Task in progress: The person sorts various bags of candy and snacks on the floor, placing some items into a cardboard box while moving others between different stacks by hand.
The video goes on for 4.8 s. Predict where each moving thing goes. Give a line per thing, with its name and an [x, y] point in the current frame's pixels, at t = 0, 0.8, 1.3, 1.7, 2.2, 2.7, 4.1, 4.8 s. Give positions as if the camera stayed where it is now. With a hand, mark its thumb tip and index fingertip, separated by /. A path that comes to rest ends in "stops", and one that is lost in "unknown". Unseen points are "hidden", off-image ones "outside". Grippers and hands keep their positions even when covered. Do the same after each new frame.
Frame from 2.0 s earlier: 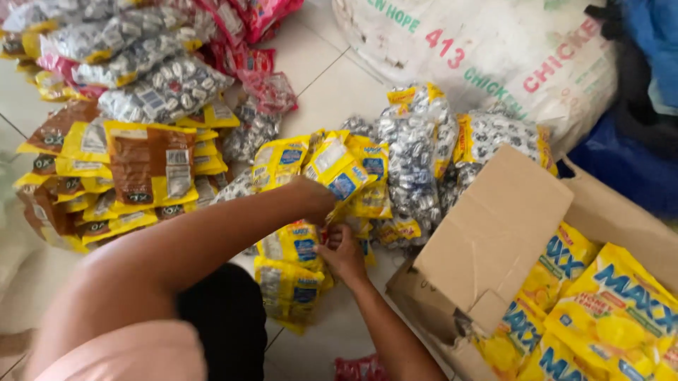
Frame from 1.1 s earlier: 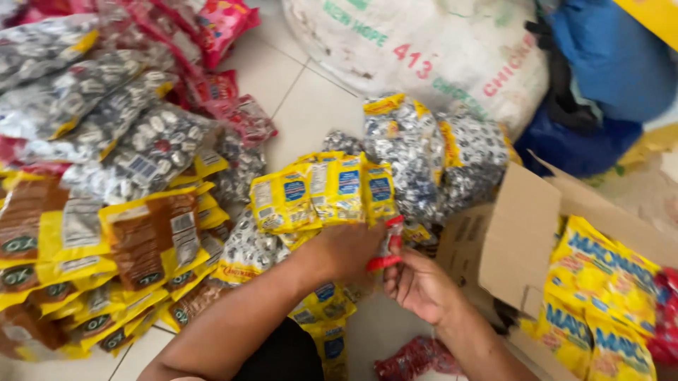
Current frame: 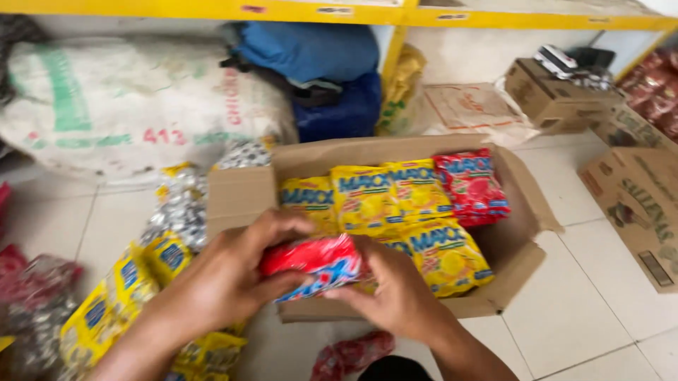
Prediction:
red Maxx candy bag: [312, 268] [464, 168] [461, 172] [468, 171] [487, 169] stops
yellow Maxx candy bag: outside outside outside outside outside outside [220, 379] [168, 329]
left hand: [302, 277]/[304, 218] [455, 164]/[436, 144] [462, 181]/[444, 152] [461, 178]/[452, 149] [410, 193]/[413, 166] [229, 260]/[229, 230] outside [109, 320]/[89, 319]
right hand: [330, 300]/[337, 241] [488, 171]/[490, 153] [490, 180]/[486, 163] [496, 179]/[491, 162] [505, 196]/[504, 181] unknown

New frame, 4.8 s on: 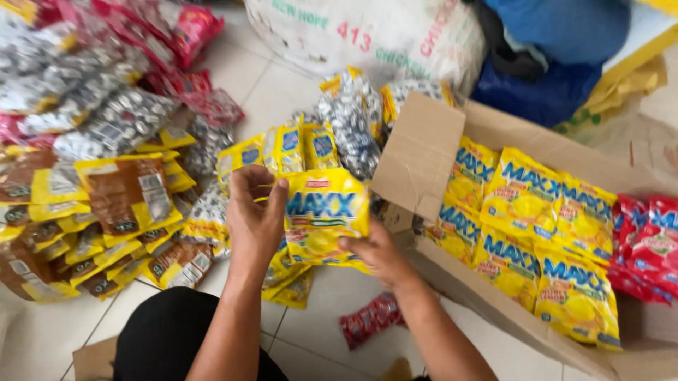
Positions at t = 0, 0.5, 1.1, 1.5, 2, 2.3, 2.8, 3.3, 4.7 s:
yellow Maxx candy bag: [324, 217] [379, 175] [558, 157] [579, 188] [560, 193] [571, 194] [577, 196] stops
left hand: [289, 186]/[274, 178] [359, 219]/[349, 192] [525, 201]/[527, 160] [566, 206]/[559, 179] [548, 209]/[539, 183] [565, 214]/[568, 188] [556, 234]/[575, 218] [464, 200]/[474, 186] [275, 206]/[273, 196]
right hand: [340, 239]/[335, 215] [414, 216]/[407, 175] [593, 215]/[599, 171] [616, 222]/[633, 200] [597, 232]/[609, 212] [586, 236]/[594, 221] [577, 235]/[594, 221] [534, 202]/[539, 179] [304, 254]/[302, 244]

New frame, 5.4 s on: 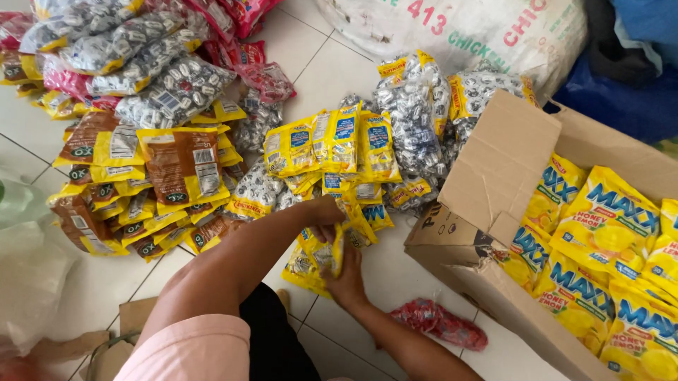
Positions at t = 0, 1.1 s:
yellow Maxx candy bag: [331, 246] [358, 220]
left hand: [343, 219]/[338, 230] [327, 216]/[327, 208]
right hand: [321, 268]/[342, 237] [358, 246]/[370, 216]

